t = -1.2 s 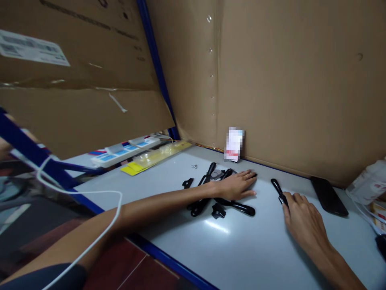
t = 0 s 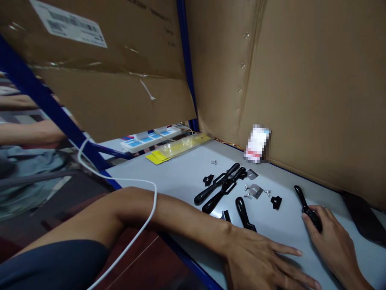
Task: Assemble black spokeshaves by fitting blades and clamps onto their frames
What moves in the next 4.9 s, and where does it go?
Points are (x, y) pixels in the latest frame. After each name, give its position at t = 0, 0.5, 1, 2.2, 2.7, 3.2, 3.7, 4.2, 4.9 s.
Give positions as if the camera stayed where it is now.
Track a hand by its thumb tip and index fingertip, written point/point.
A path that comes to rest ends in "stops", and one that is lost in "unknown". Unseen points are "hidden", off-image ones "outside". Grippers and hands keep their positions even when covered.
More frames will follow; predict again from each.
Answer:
black spokeshave frame: (312, 218) (316, 221) (317, 220) (320, 227) (315, 233) (310, 238) (295, 241) (295, 246) (307, 244)
black spokeshave frame: (250, 230) (286, 229) (302, 234) (302, 234) (302, 234) (298, 225) (287, 217) (294, 222) (308, 225)
slotted steel blade: (256, 191) (256, 191) (256, 191) (256, 191) (256, 191) (256, 191) (262, 178) (268, 189) (269, 196)
black clamp plate: (276, 202) (276, 202) (276, 202) (252, 183) (254, 172) stops
left hand: outside outside (255, 206)/(266, 187) (259, 180)/(258, 183) (217, 160)/(216, 155) (227, 164)/(227, 158) (261, 193)/(267, 186) (251, 192)/(257, 193) (264, 201)/(270, 199)
right hand: (307, 213)/(307, 211) (311, 215)/(311, 215) (315, 214)/(314, 213) (327, 222)/(320, 217) unknown

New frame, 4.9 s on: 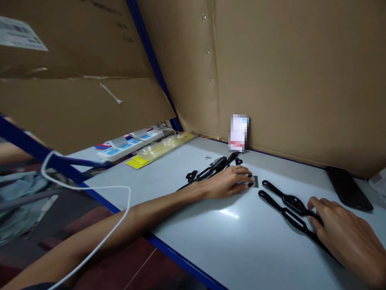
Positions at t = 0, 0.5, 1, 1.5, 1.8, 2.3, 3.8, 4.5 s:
black spokeshave frame: (294, 221) (292, 222) (286, 223) (281, 220) (279, 215) (278, 213) (270, 187) (276, 183)
black spokeshave frame: (294, 203) (293, 197) (289, 196) (289, 196) (289, 196) (289, 196) (288, 194) (293, 192)
slotted steel blade: (254, 181) (249, 187) (248, 187) (247, 188) (246, 189) (247, 190) (247, 193) (248, 200)
left hand: (248, 187)/(255, 184) (247, 192)/(252, 184) (247, 193)/(254, 184) (244, 193)/(253, 176) (244, 194)/(249, 182) (241, 196)/(250, 183) (243, 193)/(252, 192) (247, 199)/(251, 200)
right hand: (313, 215)/(311, 215) (304, 215)/(308, 219) (298, 222)/(307, 227) (281, 223)/(279, 217) (279, 220)/(281, 214) (282, 225)/(281, 224) (286, 213)/(284, 193) (303, 206)/(308, 213)

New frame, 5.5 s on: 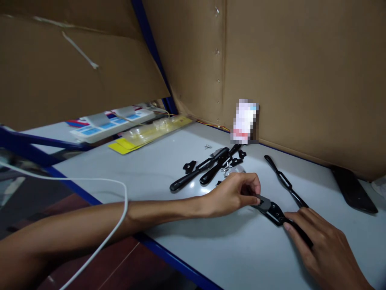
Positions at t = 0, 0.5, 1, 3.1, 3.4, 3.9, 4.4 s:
black spokeshave frame: (273, 213) (269, 218) (271, 219) hidden (278, 214) (278, 214) (276, 221)
slotted steel blade: (262, 203) (269, 204) (274, 214) hidden (278, 208) (278, 209) hidden
black clamp plate: (219, 184) (219, 184) (219, 184) (234, 188) (256, 204) (264, 205) (275, 216)
left hand: (261, 203)/(257, 198) (269, 202)/(272, 199) (267, 209)/(272, 209) (240, 191)/(244, 190) (265, 204)/(264, 201) (265, 207)/(263, 200) (276, 223)/(277, 211)
right hand: (288, 224)/(282, 219) (288, 229)/(279, 220) (294, 232)/(281, 231) unknown

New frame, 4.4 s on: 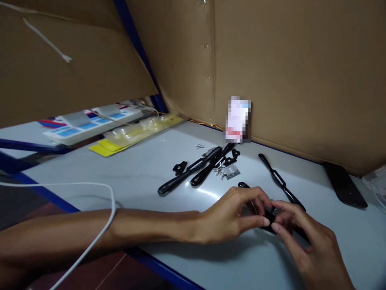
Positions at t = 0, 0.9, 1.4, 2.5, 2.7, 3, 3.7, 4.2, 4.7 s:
black spokeshave frame: (270, 221) (273, 214) stops
left hand: (270, 222)/(271, 211) (252, 207)/(264, 208) (248, 207)/(265, 207) (244, 209)/(264, 209) (248, 208)/(264, 209) (249, 207)/(264, 209) (243, 211)/(270, 211) (242, 211)/(271, 211) (250, 208)/(261, 208)
right hand: (281, 222)/(274, 208) (282, 207)/(277, 203) (280, 223)/(273, 195) (281, 206)/(276, 209) (280, 205)/(277, 210) (281, 204)/(280, 213) (285, 209)/(286, 218) (285, 211)/(283, 218) (287, 208)/(280, 204)

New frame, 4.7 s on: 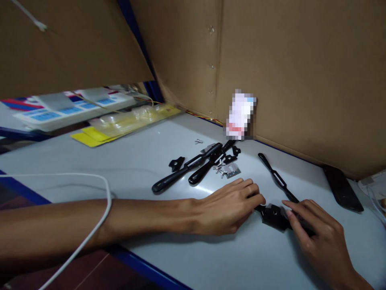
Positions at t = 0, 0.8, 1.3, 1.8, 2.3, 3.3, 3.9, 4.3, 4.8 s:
small silver screw: hidden hidden hidden hidden hidden hidden (225, 160) (228, 159) (270, 170)
left hand: (250, 209)/(261, 209) (243, 210)/(270, 208) (247, 210)/(268, 208) (250, 213)/(269, 208) (256, 220)/(265, 207) (257, 218)/(263, 209) (256, 218)/(267, 208) (256, 217)/(267, 208) (251, 213)/(262, 209)
right hand: (288, 211)/(281, 206) (292, 218)/(276, 213) (290, 219)/(273, 208) (304, 215)/(294, 203) (274, 180)/(269, 172) (235, 156)/(233, 154) (228, 164)/(223, 159) (233, 161)/(225, 158) (274, 170)/(269, 170)

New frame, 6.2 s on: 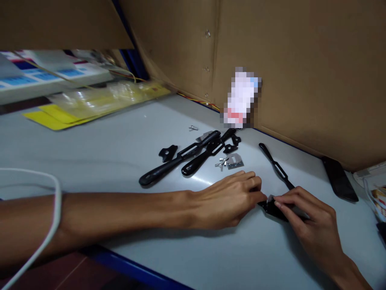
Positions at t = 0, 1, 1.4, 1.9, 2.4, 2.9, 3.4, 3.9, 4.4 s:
black spokeshave frame: (275, 210) (277, 213) (277, 213) (278, 216) (278, 218) stops
black clamp plate: (274, 209) (276, 211) (274, 211) (277, 213) (278, 216) stops
small silver screw: (271, 199) (277, 203) (278, 204) (280, 209) (278, 210) (281, 211) (280, 211) stops
left hand: (245, 201)/(265, 203) (240, 207)/(259, 210) (238, 211)/(258, 212) (238, 209)/(257, 213) (241, 209)/(260, 213) (241, 209)/(258, 215) stops
right hand: (279, 201)/(273, 204) (280, 200)/(280, 210) (284, 201)/(288, 222) (286, 205)/(283, 216) (282, 200)/(280, 218) (289, 206)/(285, 218) (286, 208)/(285, 223) (284, 210)/(280, 222) (283, 211)/(278, 216)

